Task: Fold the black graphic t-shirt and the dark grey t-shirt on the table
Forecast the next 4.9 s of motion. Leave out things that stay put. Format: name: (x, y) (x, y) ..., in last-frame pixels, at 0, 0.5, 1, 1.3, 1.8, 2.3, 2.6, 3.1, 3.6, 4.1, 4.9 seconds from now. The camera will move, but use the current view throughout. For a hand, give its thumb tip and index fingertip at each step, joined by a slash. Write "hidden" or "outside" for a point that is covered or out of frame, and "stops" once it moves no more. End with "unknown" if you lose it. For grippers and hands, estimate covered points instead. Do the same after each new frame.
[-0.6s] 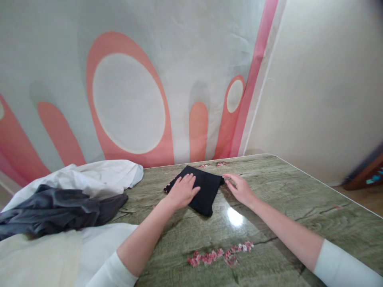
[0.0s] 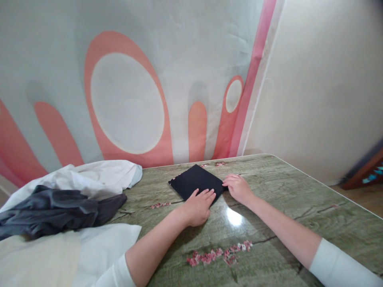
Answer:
black Pink Panther t-shirt: (196, 184) (208, 195) (209, 200) (208, 199) (208, 196) (205, 194) (204, 196) (200, 192) (199, 188) (197, 188) (191, 182)
left hand: (209, 210)/(218, 196) (204, 193)/(206, 183) (207, 202)/(209, 195) (192, 181)/(193, 174) (194, 186)/(188, 176) (220, 233)/(227, 203) (193, 211)/(203, 190) (200, 197)/(197, 181) (182, 202)/(191, 186) (176, 181)/(176, 174) (191, 184)/(193, 177)
right hand: (230, 185)/(222, 187) (232, 196)/(231, 205) (199, 186)/(194, 178) (199, 189)/(195, 178) (204, 183)/(204, 173) (214, 177)/(212, 172) (219, 182)/(220, 180) (211, 178)/(208, 172) (210, 183)/(209, 178) (212, 184)/(215, 186) (207, 186)/(209, 187)

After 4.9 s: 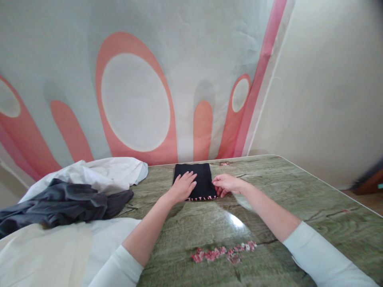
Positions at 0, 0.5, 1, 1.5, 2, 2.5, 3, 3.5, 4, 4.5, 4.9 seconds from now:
left hand: (195, 182)/(197, 175) (205, 191)/(206, 183) unknown
right hand: (211, 185)/(213, 186) (215, 192)/(220, 198) (213, 200)/(219, 203) (218, 188)/(218, 190) (222, 207)/(215, 198) (205, 207)/(204, 188) (215, 198)/(209, 186) (209, 216)/(207, 194) (216, 204)/(223, 186) (197, 197)/(197, 185) (183, 188)/(185, 179)

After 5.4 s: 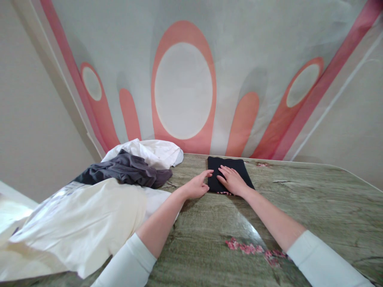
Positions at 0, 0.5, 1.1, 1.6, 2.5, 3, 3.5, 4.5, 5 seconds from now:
black Pink Panther t-shirt: (228, 175) (228, 174) (229, 173) (230, 175) (227, 175) (248, 182) (243, 204) (235, 193) (236, 195)
left hand: (208, 189)/(215, 172) (210, 186)/(210, 174) (204, 176)/(199, 169) (207, 176)/(201, 172) (213, 180)/(209, 166) (233, 161)/(231, 154) (232, 178)/(228, 176) (215, 170)/(212, 162) (215, 171)/(215, 163)
right hand: (218, 177)/(219, 169) (218, 176)/(218, 170) (216, 197)/(209, 178) (216, 186)/(211, 182) (248, 168)/(241, 160) (284, 179)/(281, 171) (284, 225)/(271, 207) (244, 173)/(245, 172) (249, 166)/(248, 172)

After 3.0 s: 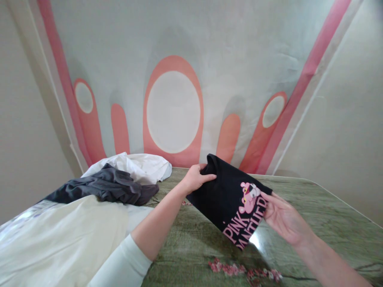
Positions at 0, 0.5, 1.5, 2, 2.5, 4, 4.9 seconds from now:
black Pink Panther t-shirt: (230, 198) (228, 221) (221, 210) (223, 211) (220, 209) (220, 204) (218, 208)
left hand: (216, 177)/(215, 170) (218, 194)/(214, 191) (203, 185)/(200, 177) (202, 186)/(203, 178) (211, 186)/(215, 181) (242, 223)/(240, 207) (198, 198)/(197, 187)
right hand: (261, 195)/(258, 187) (264, 242)/(253, 223) (230, 188)/(231, 187) (234, 181)/(234, 187) (231, 184)/(233, 185) (243, 198)/(238, 190) (243, 211)/(235, 199)

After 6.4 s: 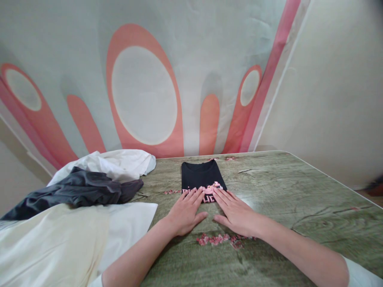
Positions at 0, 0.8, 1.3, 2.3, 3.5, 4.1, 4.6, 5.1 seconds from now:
black Pink Panther t-shirt: (202, 180) (189, 183) (193, 183) (187, 184) (268, 166) (279, 166) (281, 170) (281, 170)
left hand: (207, 214)/(207, 193) (208, 221)/(201, 198) unknown
right hand: (215, 218)/(212, 192) (200, 195)/(195, 184) (197, 177)/(194, 169) (195, 193)/(191, 183) (268, 173)/(264, 166) (281, 172)/(275, 166) (261, 174)/(255, 170) (196, 203)/(189, 195)

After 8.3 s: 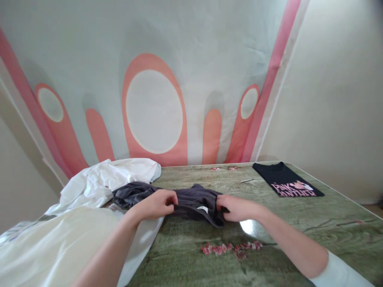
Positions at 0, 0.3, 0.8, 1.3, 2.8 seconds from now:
dark grey t-shirt: (183, 201) (184, 191) (202, 167) (206, 175) (210, 190)
left hand: (170, 208)/(175, 209) (162, 177)/(165, 175) (148, 122)/(146, 113) (146, 58)/(143, 60) (192, 216)/(191, 210)
right hand: (227, 215)/(221, 214) (227, 183)/(224, 182) (251, 137)/(247, 129) (274, 88)/(268, 88) (247, 203)/(240, 201)

